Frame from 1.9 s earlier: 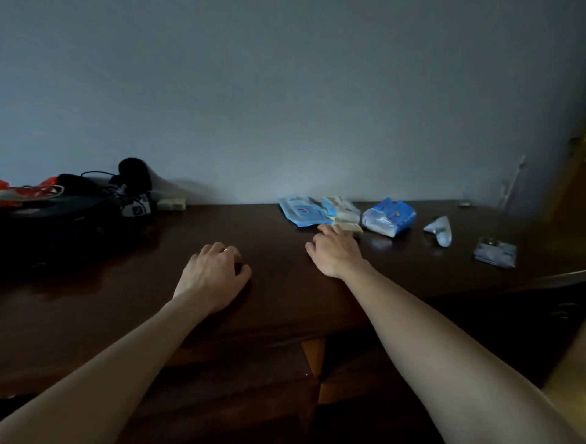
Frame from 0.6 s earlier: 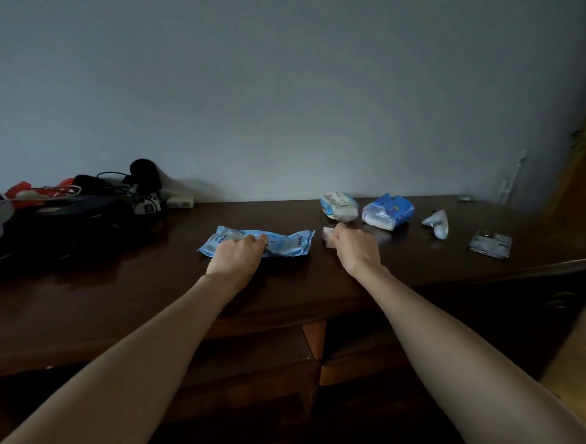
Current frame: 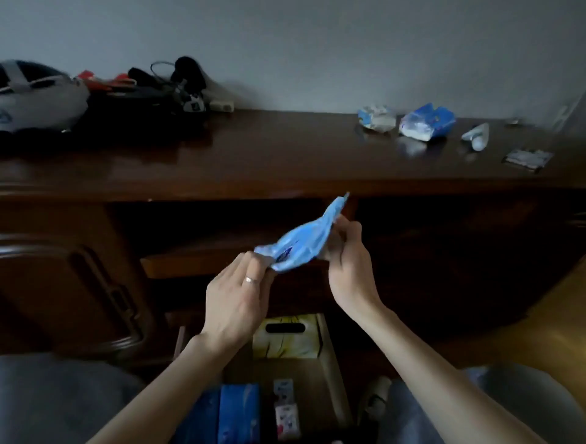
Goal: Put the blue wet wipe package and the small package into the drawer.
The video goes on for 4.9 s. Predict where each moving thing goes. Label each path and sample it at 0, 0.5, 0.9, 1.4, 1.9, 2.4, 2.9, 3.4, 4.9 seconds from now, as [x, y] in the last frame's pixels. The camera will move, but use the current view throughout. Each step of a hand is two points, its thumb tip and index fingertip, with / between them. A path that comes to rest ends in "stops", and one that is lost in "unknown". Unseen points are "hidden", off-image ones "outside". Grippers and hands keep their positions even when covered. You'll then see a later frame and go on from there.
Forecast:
light blue wet wipe package: [302, 242] [225, 337] [243, 339] [214, 354] [212, 351] [210, 354] [216, 354] [214, 361] [259, 359]
small cream pocket tissue pack: [331, 245] [281, 347] [283, 359] [291, 374] [280, 387] [279, 383] [280, 384] [280, 384] hidden
left hand: [269, 262]/[268, 263] [197, 322]/[204, 335] [221, 323]/[226, 333] [192, 342]/[197, 354] [189, 339]/[193, 350] [189, 342]/[192, 352] [197, 341]/[199, 353] [194, 347]/[198, 359] [217, 354]/[204, 343]
right hand: [328, 230]/[327, 216] [293, 333]/[284, 341] [282, 354]/[285, 345] [292, 372]/[292, 359] [282, 379]/[282, 375] [267, 392]/[282, 372] [263, 403]/[283, 369] [263, 409]/[286, 364] [264, 355]/[264, 355]

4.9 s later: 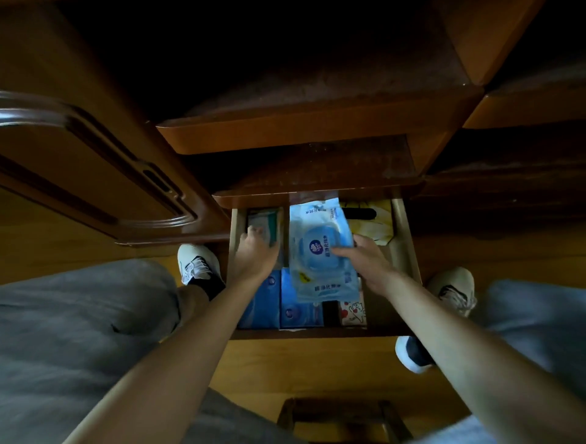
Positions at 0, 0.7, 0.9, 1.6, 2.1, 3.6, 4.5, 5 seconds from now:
light blue wet wipe package: [322, 250] [334, 248] [333, 250] [314, 248] [288, 232] [285, 237] [286, 247] [285, 248]
white and teal wipes pack: [264, 226] [272, 224] [267, 228] [283, 229] [267, 222] [261, 241] stops
left hand: [274, 240]/[260, 228] [276, 240]/[255, 213] [269, 235]/[255, 212] [295, 234]/[264, 218] [267, 234]/[254, 206] [238, 236]/[233, 233] stops
right hand: [328, 247]/[328, 246] [341, 246]/[339, 240] [339, 248]/[339, 244] [319, 234]/[326, 229] [298, 215]/[306, 204] [268, 229]/[292, 224] [268, 227]/[284, 220] [266, 222]/[289, 209]

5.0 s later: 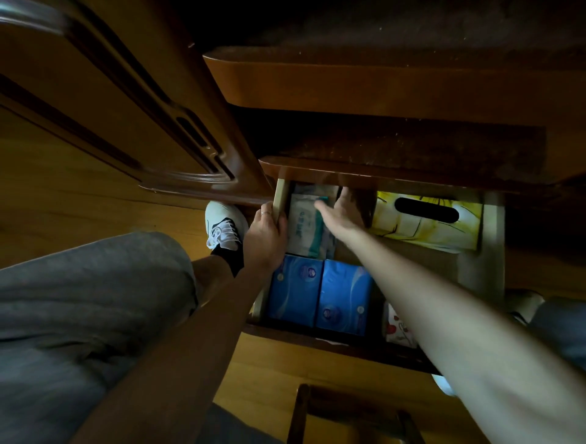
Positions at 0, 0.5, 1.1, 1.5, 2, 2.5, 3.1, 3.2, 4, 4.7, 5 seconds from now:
small cream pocket tissue pack: [409, 287] [409, 287] [409, 287] [409, 287] [409, 287] [409, 287] [409, 287] [409, 287] [409, 287] [385, 280] [389, 281]
yellow floral tissue box: [427, 219] [427, 219] [422, 218] [398, 219] [385, 215] [387, 225] [386, 239] [386, 236] stops
right hand: [315, 200]/[344, 186] [320, 191]/[334, 194] [399, 222]/[421, 201] [361, 239]/[370, 214] [357, 239]/[360, 208] [365, 253]/[363, 224] [359, 265]/[358, 236] [360, 262]/[358, 232] [378, 291]/[412, 291] [382, 295]/[396, 274] [387, 301]/[396, 271]

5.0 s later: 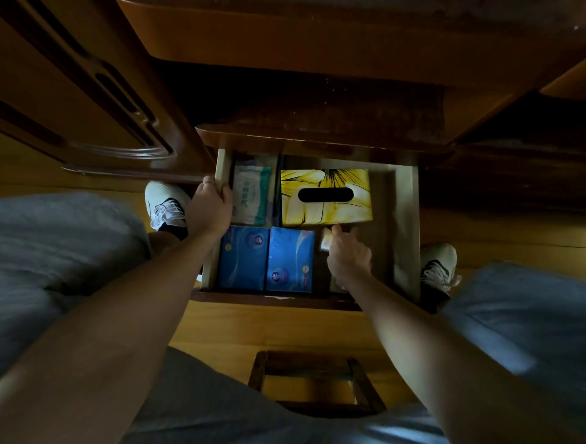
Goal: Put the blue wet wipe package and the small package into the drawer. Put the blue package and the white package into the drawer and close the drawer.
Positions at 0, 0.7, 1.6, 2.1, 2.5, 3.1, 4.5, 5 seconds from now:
small cream pocket tissue pack: [329, 240] [331, 244] [331, 244] [331, 244] [331, 244] [324, 245] [330, 256] [330, 256]
pocket tissue pack with red cartoon print: [345, 279] [355, 281] [371, 285] [348, 279] [331, 281] stops
left hand: [222, 184]/[215, 185] [222, 185]/[216, 187] [221, 185]/[215, 187] [222, 185]/[216, 187] [222, 185]/[216, 189] [222, 186]/[215, 185] [231, 193]/[213, 175] [404, 63]/[415, 55]
right hand: [330, 260]/[336, 233] [336, 268]/[362, 251] [358, 265]/[371, 266] [348, 263]/[349, 272] [344, 258]/[341, 271] [325, 247]/[327, 225] [330, 262]/[338, 257] [508, 132]/[498, 114]

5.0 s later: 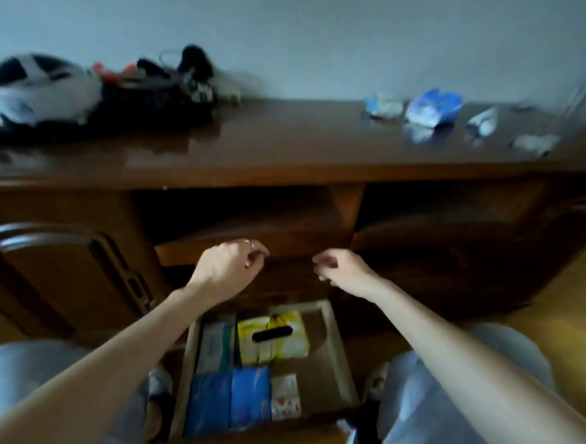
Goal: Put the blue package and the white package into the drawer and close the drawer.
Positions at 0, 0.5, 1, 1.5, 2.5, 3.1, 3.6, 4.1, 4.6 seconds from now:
blue soft tissue package: [434, 108] [434, 108] [434, 108] [435, 106] [318, 136] [259, 107] [188, 90] [209, 106] [209, 108]
white soft tissue package: [384, 106] [384, 106] [384, 106] [366, 98] [259, 138] [236, 143] [161, 103] [182, 108] [179, 108]
left hand: [259, 254]/[265, 251] [333, 130]/[336, 125] [379, 117]/[379, 98] [376, 116]/[372, 112] [255, 134]/[226, 118] [226, 93]/[228, 122] [172, 99]/[152, 80] [183, 107]/[179, 85] [182, 109]/[180, 91]
right hand: [315, 268]/[313, 262] [383, 150]/[383, 145] [407, 127]/[410, 118] [404, 124]/[425, 124] [320, 167]/[318, 149] [271, 139]/[255, 126] [241, 113]/[239, 97] [232, 101]/[235, 91] [231, 102]/[236, 99]

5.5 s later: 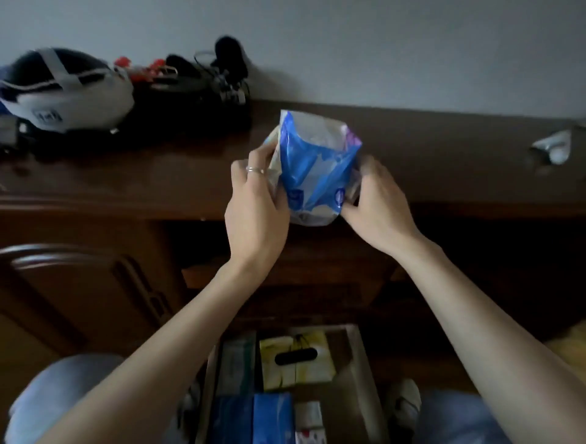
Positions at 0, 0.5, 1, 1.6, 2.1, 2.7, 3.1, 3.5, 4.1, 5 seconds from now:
blue soft tissue package: [317, 168] [313, 370] [276, 364] [333, 358] [339, 379] [338, 411] [343, 415] [345, 422] stops
white soft tissue package: [274, 160] [286, 363] [250, 367] [303, 377] [322, 409] hidden hidden hidden hidden hidden
small pale pocket tissue pack: [353, 186] [346, 388] [308, 413] [316, 412] stops
yellow floral tissue box: [296, 360] [296, 360] [296, 360] [296, 360] [296, 360] [296, 360] [296, 360] [296, 360] [309, 361] [314, 366]
left hand: [277, 183]/[271, 142] [287, 373]/[286, 346] [257, 377]/[251, 356] [300, 369]/[291, 367] [316, 378]/[331, 384] [290, 390]/[292, 381] [317, 427]/[313, 397] [317, 424]/[311, 401] [315, 376]/[314, 356] [320, 393]/[315, 339]
right hand: [333, 198]/[348, 167] [340, 402]/[339, 378] [312, 415]/[304, 402] [332, 364]/[333, 354] [337, 393]/[339, 371] [344, 429]/[359, 390] [338, 405]/[341, 365] [340, 415]/[341, 385] [329, 407]/[335, 385] [339, 388]/[341, 379]

